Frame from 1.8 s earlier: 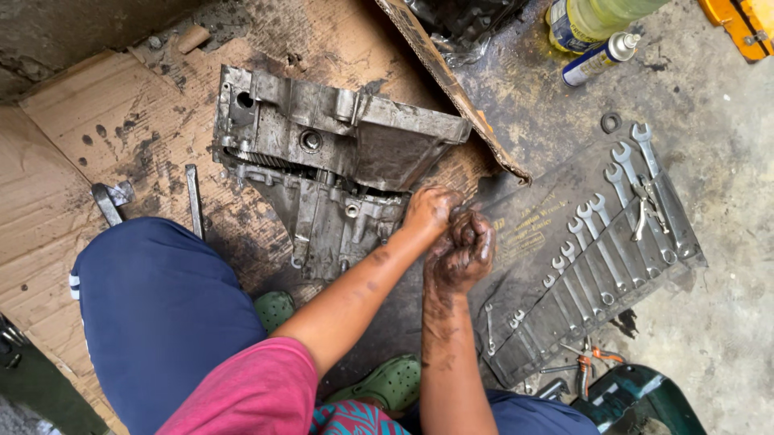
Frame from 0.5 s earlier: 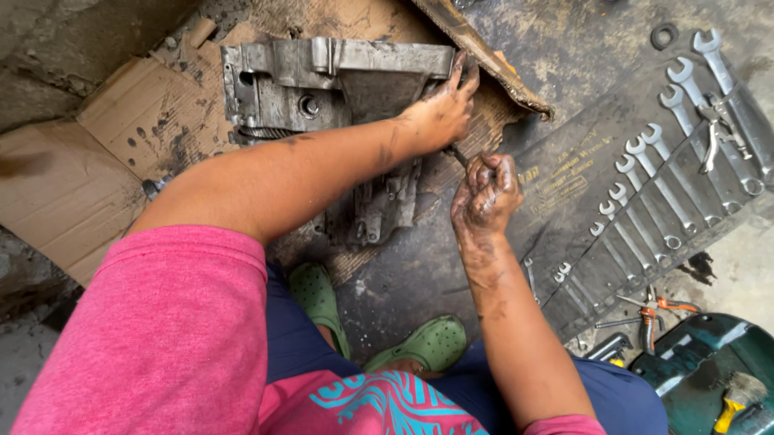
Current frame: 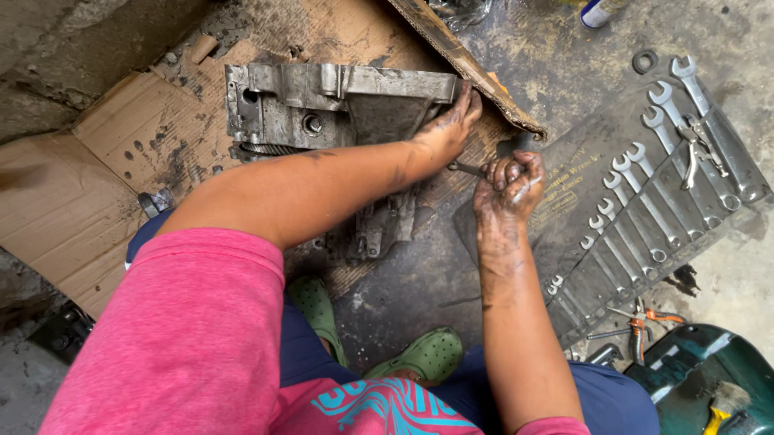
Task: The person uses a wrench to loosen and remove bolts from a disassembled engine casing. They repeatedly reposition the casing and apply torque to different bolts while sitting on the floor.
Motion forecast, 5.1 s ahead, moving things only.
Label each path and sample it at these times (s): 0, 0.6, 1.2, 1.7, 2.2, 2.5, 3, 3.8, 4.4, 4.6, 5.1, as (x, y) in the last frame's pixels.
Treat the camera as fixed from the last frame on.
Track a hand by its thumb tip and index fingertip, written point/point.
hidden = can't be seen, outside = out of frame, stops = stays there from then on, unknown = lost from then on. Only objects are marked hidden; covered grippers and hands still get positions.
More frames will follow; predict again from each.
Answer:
grey metal engine casing: (339, 135) (351, 138) (377, 136) (378, 134) (372, 144) (372, 144) (372, 144) (372, 144) (372, 144) (376, 155) (373, 156)
silver combination wrench: hidden hidden hidden hidden hidden hidden (475, 138) (529, 161) (449, 188) (445, 185) (427, 171)
silver combination wrench: (469, 169) (466, 169) (445, 157) (453, 159) (484, 156) (511, 133) (542, 143) (663, 169) (497, 214) (500, 203) (506, 182)
left hand: (447, 138)/(461, 118) (426, 140)/(451, 109) (422, 128)/(459, 95) (426, 141)/(452, 113) (440, 162)/(447, 158) (459, 136)/(461, 130) (483, 152)/(471, 138) (514, 162)/(523, 156) (467, 131)/(479, 84) (458, 115)/(439, 61) (454, 115)/(425, 73)
right hand: (525, 154)/(522, 170) (519, 151)/(511, 168) (473, 134)/(455, 143) (494, 122)/(478, 135) (544, 112)/(526, 132) (600, 56)/(570, 106) (690, 87)/(634, 135) (623, 161)/(630, 155) (473, 201)/(474, 200) (461, 202)/(463, 193) (441, 186)/(440, 171)

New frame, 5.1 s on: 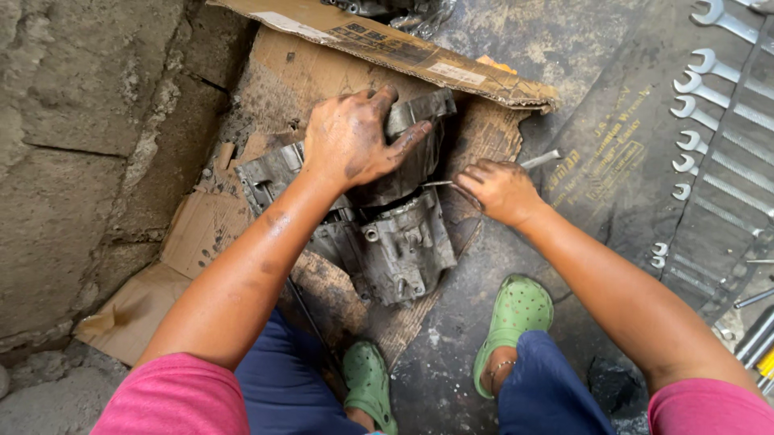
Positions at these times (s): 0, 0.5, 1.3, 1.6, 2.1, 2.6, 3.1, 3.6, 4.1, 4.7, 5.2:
grey metal engine casing: (363, 203) (369, 199) (373, 191) stops
silver combination wrench: (445, 184) (440, 186) (444, 167) (439, 168) (440, 170) (439, 170) (438, 178) stops
silver combination wrench: (535, 162) (533, 165) (536, 137) (528, 131) (532, 139) (534, 141) (530, 144) (534, 144) (534, 145) (533, 157) (532, 159)
left hand: (428, 130)/(387, 102) (423, 130)/(377, 120) (416, 118)/(373, 110) stops
right hand: (466, 193)/(459, 179) (470, 199)/(453, 185) (476, 173)/(457, 162) (473, 170)/(450, 162) (477, 173)/(453, 164) (468, 174)/(454, 164) (466, 184)/(454, 175) (463, 181)/(455, 171) (465, 183)/(452, 172) (451, 181)/(455, 172) (443, 181)/(454, 172)

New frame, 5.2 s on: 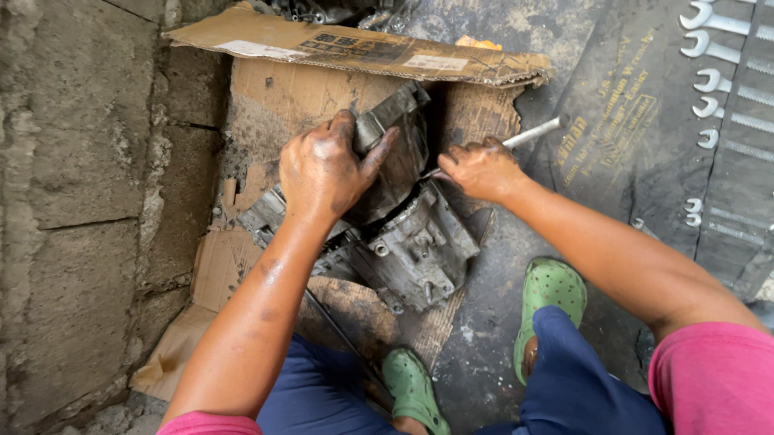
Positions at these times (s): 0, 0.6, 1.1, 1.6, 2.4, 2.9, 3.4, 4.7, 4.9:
grey metal engine casing: (365, 211) (365, 209) (362, 213) (358, 212) (346, 215) (354, 220) (364, 213) (404, 219) (408, 224)
silver combination wrench: (530, 134) (531, 146) (527, 155) hidden hidden hidden (521, 195) (520, 202) (520, 202)
left hand: (394, 134)/(349, 134) (390, 129)/(347, 126) (392, 130)/(348, 128) (408, 123)/(364, 122) (425, 116)/(377, 110) (427, 148)/(384, 142) (405, 190)/(371, 159) (387, 179)/(353, 161) (390, 178)/(357, 155)
right hand: (441, 176)/(451, 163) (445, 173)/(449, 161) (447, 177)/(450, 166) (446, 169)/(467, 169) (458, 163)/(470, 153) (457, 185)/(468, 179) (440, 197)/(451, 200) (462, 181)/(463, 181) (487, 166)/(501, 165)

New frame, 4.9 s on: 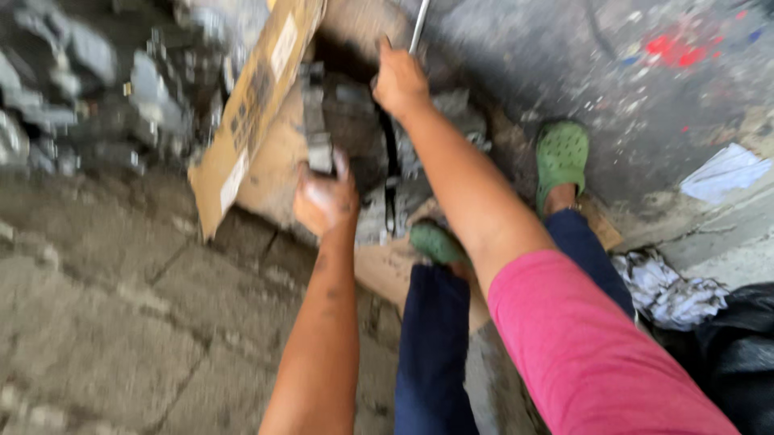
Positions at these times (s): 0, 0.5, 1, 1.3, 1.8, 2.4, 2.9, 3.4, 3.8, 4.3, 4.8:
left hand: (341, 147)/(314, 164) (337, 139)/(312, 160) (341, 144)/(318, 161) (342, 152)/(311, 166) (335, 140)/(311, 158) (337, 135)/(311, 155) (340, 139)/(315, 160) (332, 158)/(312, 180) (329, 169)/(310, 190) stops
right hand: (361, 58)/(368, 41) (372, 7)/(358, 49) (371, 19)/(376, 35) (370, 37)/(375, 45) (370, 19)/(379, 22) (370, 58)/(375, 81) (371, 19)/(362, 48) outside/(367, 24) outside/(355, 47) (382, 12)/(367, 46) (413, 32)/(391, 58)

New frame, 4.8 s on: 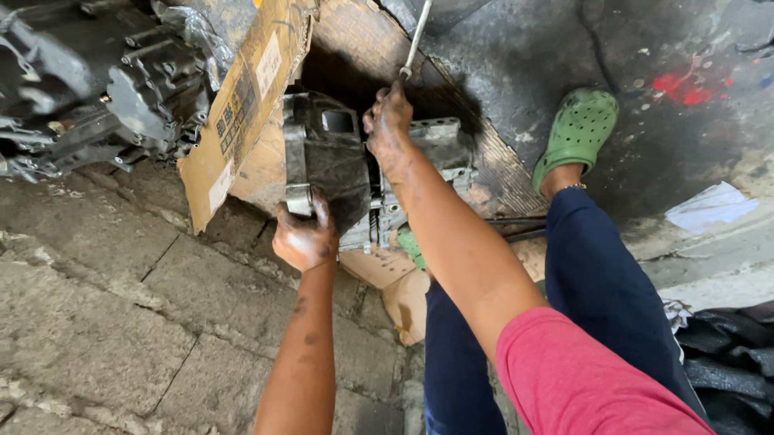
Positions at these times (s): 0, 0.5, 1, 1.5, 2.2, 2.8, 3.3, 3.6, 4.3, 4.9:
silver combination wrench: hidden (385, 143) (382, 141) (380, 139) hidden hidden (379, 158) (370, 138) (374, 102) (377, 76)
left hand: (318, 187)/(299, 208) (319, 187)/(302, 208) (322, 187)/(301, 204) (320, 187)/(304, 212) (323, 184)/(302, 206) (322, 184)/(304, 204) (322, 185)/(305, 208) (321, 186)/(303, 207) (324, 196)/(308, 212) (322, 204)/(303, 224)
right hand: (405, 52)/(380, 80) (410, 107)/(388, 133) (505, 68)/(496, 92) (367, 87)/(387, 83) (387, 159)/(381, 145) (378, 159)/(365, 139) (372, 139)/(385, 130) (373, 119)/(383, 113) (364, 94)/(383, 82) (383, 76)/(380, 63)

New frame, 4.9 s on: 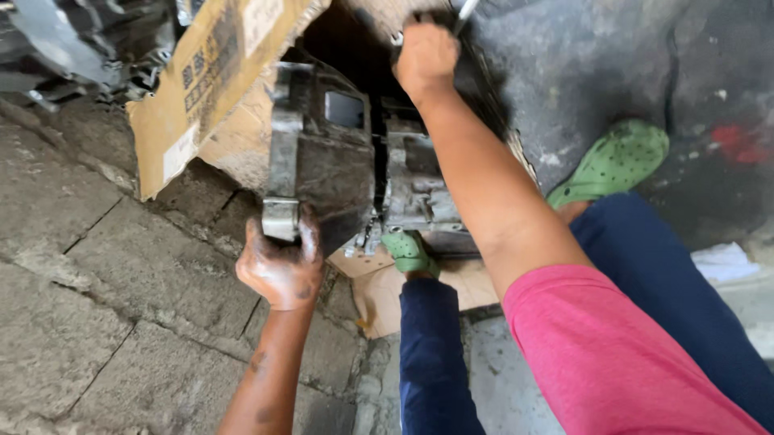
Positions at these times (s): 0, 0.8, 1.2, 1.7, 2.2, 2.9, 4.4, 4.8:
silver combination wrench: (398, 41) (405, 135) (394, 131) hidden hidden hidden (390, 145) hidden
left hand: (305, 203)/(278, 222) (310, 186)/(287, 209) (314, 185)/(286, 205) (314, 182)/(289, 208) (314, 182)/(287, 206) stops
right hand: (405, 42)/(405, 24) (401, 98)/(433, 88) (388, 133)/(400, 124) (389, 135)/(399, 121) (391, 125)/(393, 115) (378, 96)/(376, 82) (374, 122)/(397, 118) (381, 132)/(397, 124)

